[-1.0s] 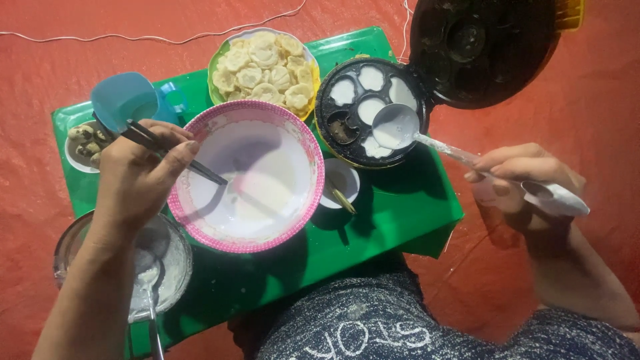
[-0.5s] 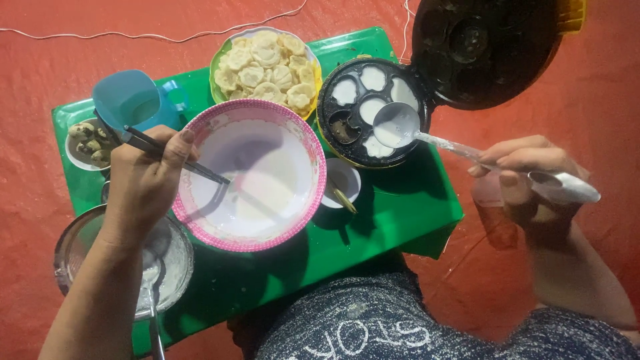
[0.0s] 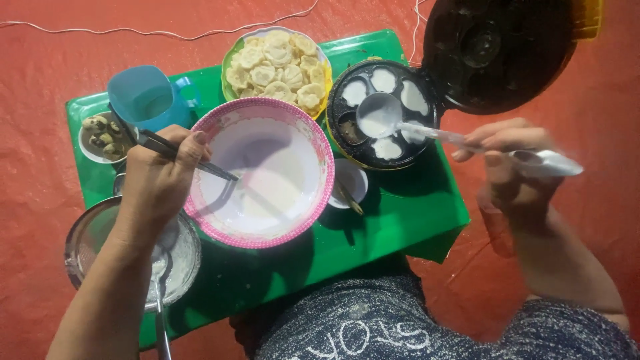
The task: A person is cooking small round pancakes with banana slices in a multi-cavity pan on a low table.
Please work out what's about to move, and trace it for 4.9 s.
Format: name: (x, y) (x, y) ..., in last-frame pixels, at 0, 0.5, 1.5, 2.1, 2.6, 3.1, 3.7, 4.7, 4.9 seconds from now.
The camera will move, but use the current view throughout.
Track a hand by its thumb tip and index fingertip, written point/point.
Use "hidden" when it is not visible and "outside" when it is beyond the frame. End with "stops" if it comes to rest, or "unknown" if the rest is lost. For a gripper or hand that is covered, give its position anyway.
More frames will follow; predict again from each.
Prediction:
metal ladle: (450, 138) (410, 142) (331, 183) (331, 211) (308, 196) (328, 186) (508, 139) stops
pair of black chopsticks: (186, 157) (184, 151) (170, 127) (164, 127) (161, 131) (170, 143) (187, 180) (195, 182) (195, 181)
left hand: (199, 136)/(209, 158) (207, 136)/(206, 150) (193, 136)/(197, 136) (191, 134)/(193, 135) (190, 136)/(193, 134) (190, 133)/(192, 131) (201, 155)/(210, 177) (213, 160)/(219, 182) (215, 161)/(221, 185)
right hand: (490, 151)/(489, 146) (422, 182)/(423, 177) (364, 208)/(355, 202) (340, 243)/(336, 245) (332, 205)/(329, 203) (370, 191)/(363, 186) (567, 146)/(567, 150) (547, 162)/(548, 160) (553, 158)/(555, 156)

